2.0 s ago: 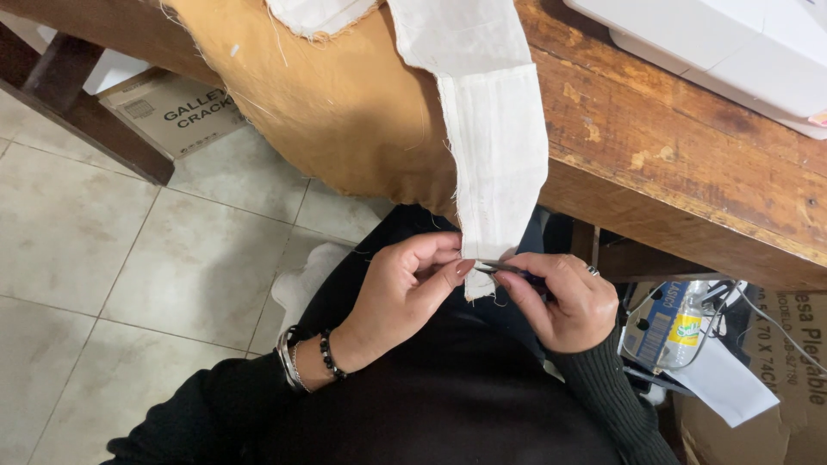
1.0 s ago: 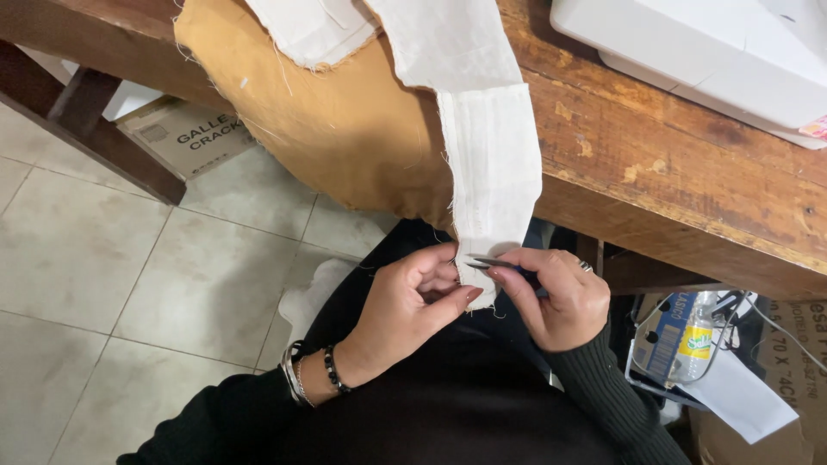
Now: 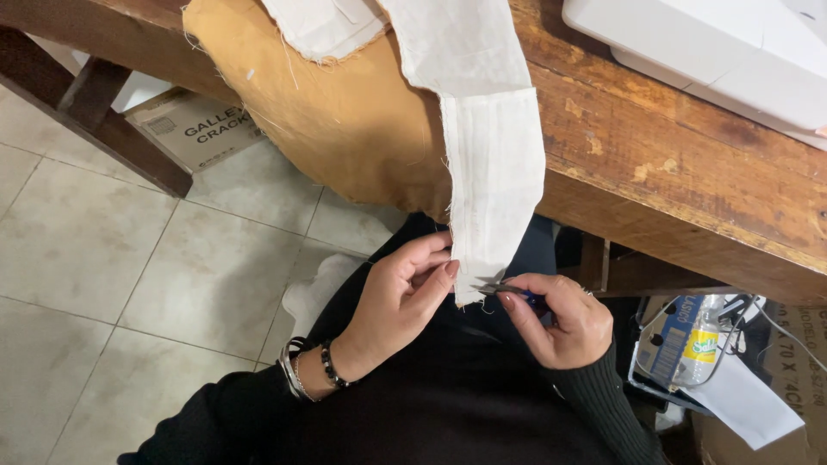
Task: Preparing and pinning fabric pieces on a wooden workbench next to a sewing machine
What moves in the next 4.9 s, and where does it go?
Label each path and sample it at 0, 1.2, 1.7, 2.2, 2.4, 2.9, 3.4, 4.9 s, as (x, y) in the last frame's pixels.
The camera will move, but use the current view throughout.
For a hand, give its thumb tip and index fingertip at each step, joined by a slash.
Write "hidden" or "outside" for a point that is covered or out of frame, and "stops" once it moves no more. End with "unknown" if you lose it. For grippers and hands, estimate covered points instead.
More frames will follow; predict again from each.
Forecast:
right hand: (505, 295)/(512, 284) (495, 280)/(506, 270) (496, 282)/(506, 273) (502, 282)/(512, 269) (498, 281)/(507, 269) (507, 287)/(514, 273) (497, 283)/(506, 272) (503, 286)/(511, 274)

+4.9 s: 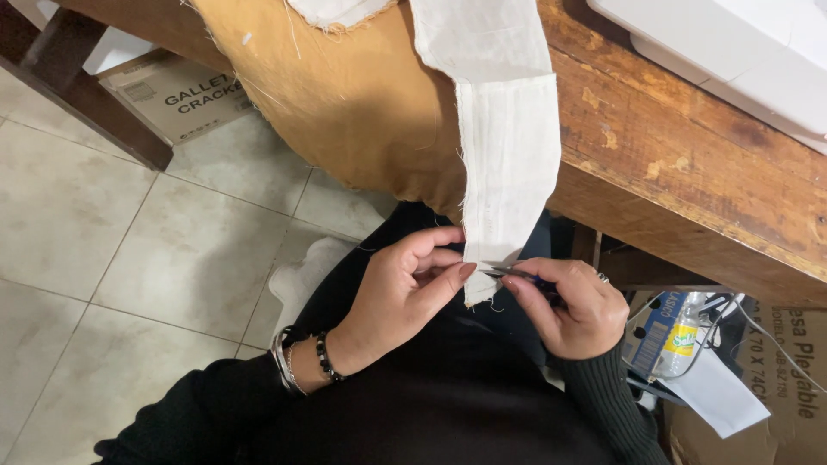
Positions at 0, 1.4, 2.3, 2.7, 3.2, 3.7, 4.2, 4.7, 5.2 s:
dark blue thread snips: (522, 275) (521, 273) (520, 275) (520, 274) (521, 273) (523, 271) (520, 273) (520, 267) (511, 261)
left hand: (470, 266)/(472, 231) (472, 268)/(471, 234) (472, 268)/(472, 236) (471, 268)/(470, 234) (474, 268)/(475, 235) (474, 267)/(474, 235) (476, 268)/(475, 233) (480, 286)/(470, 238) (473, 283)/(465, 233)
right hand: (509, 280)/(518, 268) (508, 279)/(517, 267) (504, 277)/(516, 266) (507, 279)/(516, 267) (504, 276)/(516, 265) (510, 276)/(521, 263) (503, 275)/(515, 264) (504, 271)/(516, 258) (496, 261)/(508, 250)

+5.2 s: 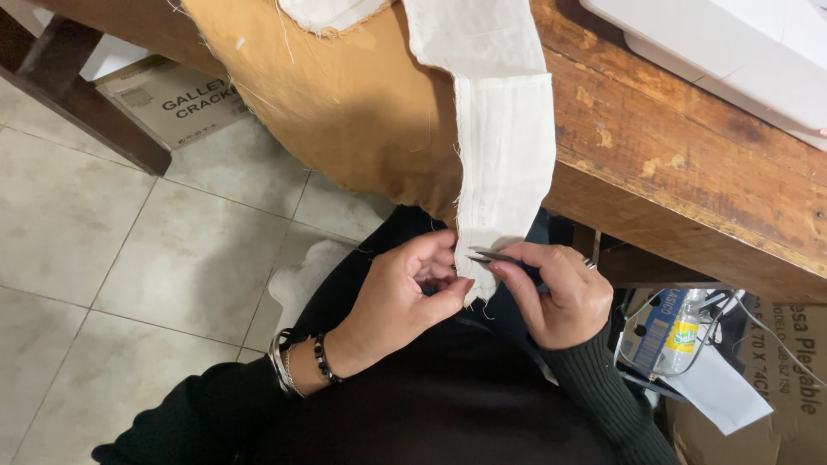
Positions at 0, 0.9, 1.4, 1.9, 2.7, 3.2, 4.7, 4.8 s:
dark blue thread snips: (509, 262) (519, 260) (517, 291) (515, 279) (512, 272) stops
left hand: (471, 285)/(463, 234) (469, 286)/(460, 234) (468, 270)/(458, 231) (464, 269)/(458, 229) stops
right hand: (494, 263)/(506, 251) (499, 266)/(520, 241) (482, 300)/(511, 261) (496, 289)/(508, 268) (491, 276)/(503, 263) stops

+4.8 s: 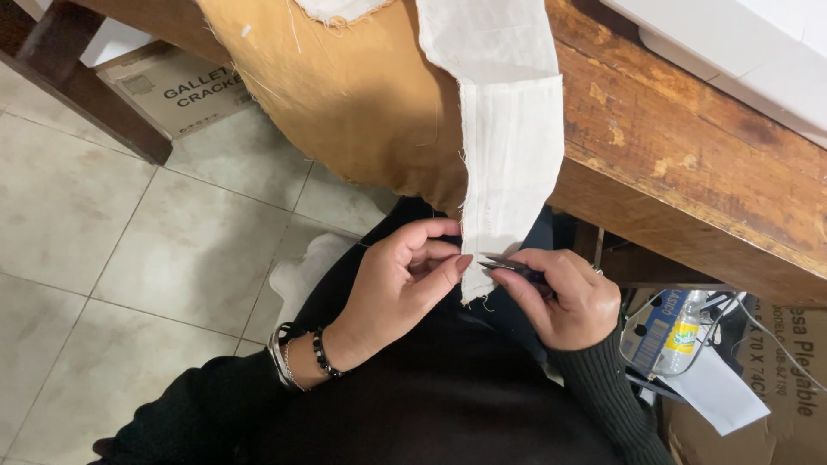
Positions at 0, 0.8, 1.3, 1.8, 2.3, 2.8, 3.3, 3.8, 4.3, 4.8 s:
dark blue thread snips: (518, 267) (518, 270) (517, 271) (515, 261) (508, 254) (529, 243) (510, 266) (521, 260) (515, 257) (506, 270)
left hand: (468, 261)/(463, 226) (467, 263)/(463, 228) (465, 263)/(462, 230) (469, 263)/(464, 228) (470, 270)/(460, 231) (477, 279)/(469, 240) (475, 253)/(470, 222) (451, 252)/(451, 254) (458, 259)/(467, 230) (445, 265)/(453, 213)
right hand: (494, 271)/(510, 260) (494, 274)/(509, 264) (493, 272)/(507, 265) (496, 265)/(512, 252) (488, 258)/(503, 245) (513, 247)/(531, 233) (486, 272)/(502, 258) (505, 266)/(517, 253) (493, 261)/(508, 244) (489, 273)/(500, 260)

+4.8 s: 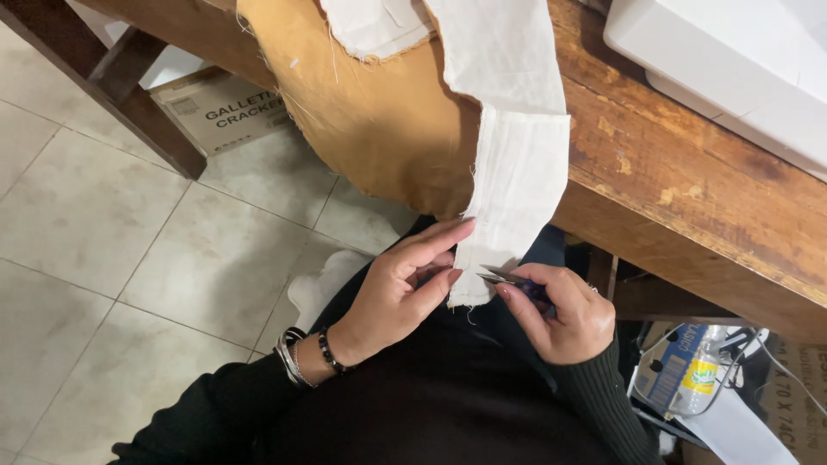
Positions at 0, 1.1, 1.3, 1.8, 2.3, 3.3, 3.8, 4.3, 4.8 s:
white fabric strip: (523, 130) (515, 136) (517, 137) (516, 136) (516, 139) (510, 140) (518, 136) (511, 140) (504, 142)
dark blue thread snips: (517, 283) (515, 290) (519, 290) (512, 288) (516, 291) (514, 289) (525, 296) (525, 300) (528, 290)
left hand: (460, 273)/(470, 225) (467, 274)/(455, 232) (469, 266)/(464, 239) (447, 266)/(449, 243) (448, 267)/(452, 270) (450, 266)/(440, 212) (469, 173)/(464, 199) (455, 176)/(459, 192) (453, 242)/(459, 232)
right hand: (501, 285)/(512, 273) (502, 295)/(514, 284) (505, 294)/(515, 283) (499, 294)/(511, 279) (503, 297)/(515, 283) (501, 296)/(513, 281) (508, 301)/(520, 286) (508, 305)/(520, 290) (514, 294)/(525, 278)

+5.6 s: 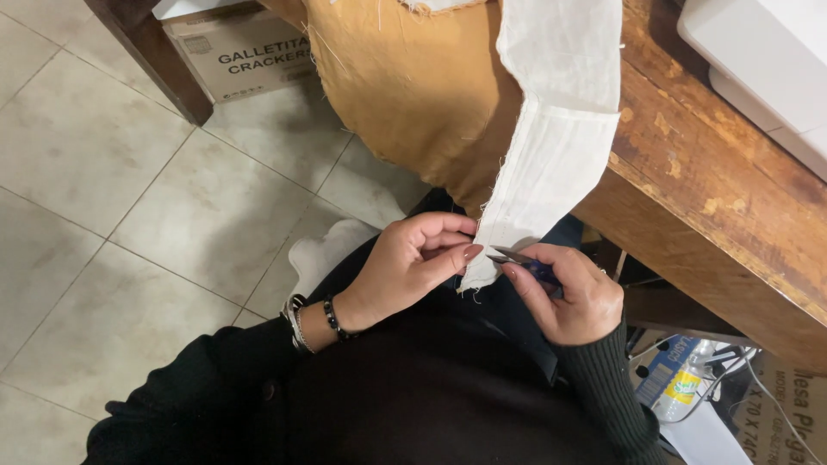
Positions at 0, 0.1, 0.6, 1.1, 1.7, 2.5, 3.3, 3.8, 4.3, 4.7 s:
left hand: (475, 252)/(479, 225) (475, 253)/(480, 225) (476, 252)/(481, 226) (475, 252)/(481, 226) (481, 253)/(484, 225) (481, 256)/(487, 235) (482, 255)/(487, 237) (483, 250)/(489, 234) (478, 255)/(480, 248) (474, 253)/(479, 255)

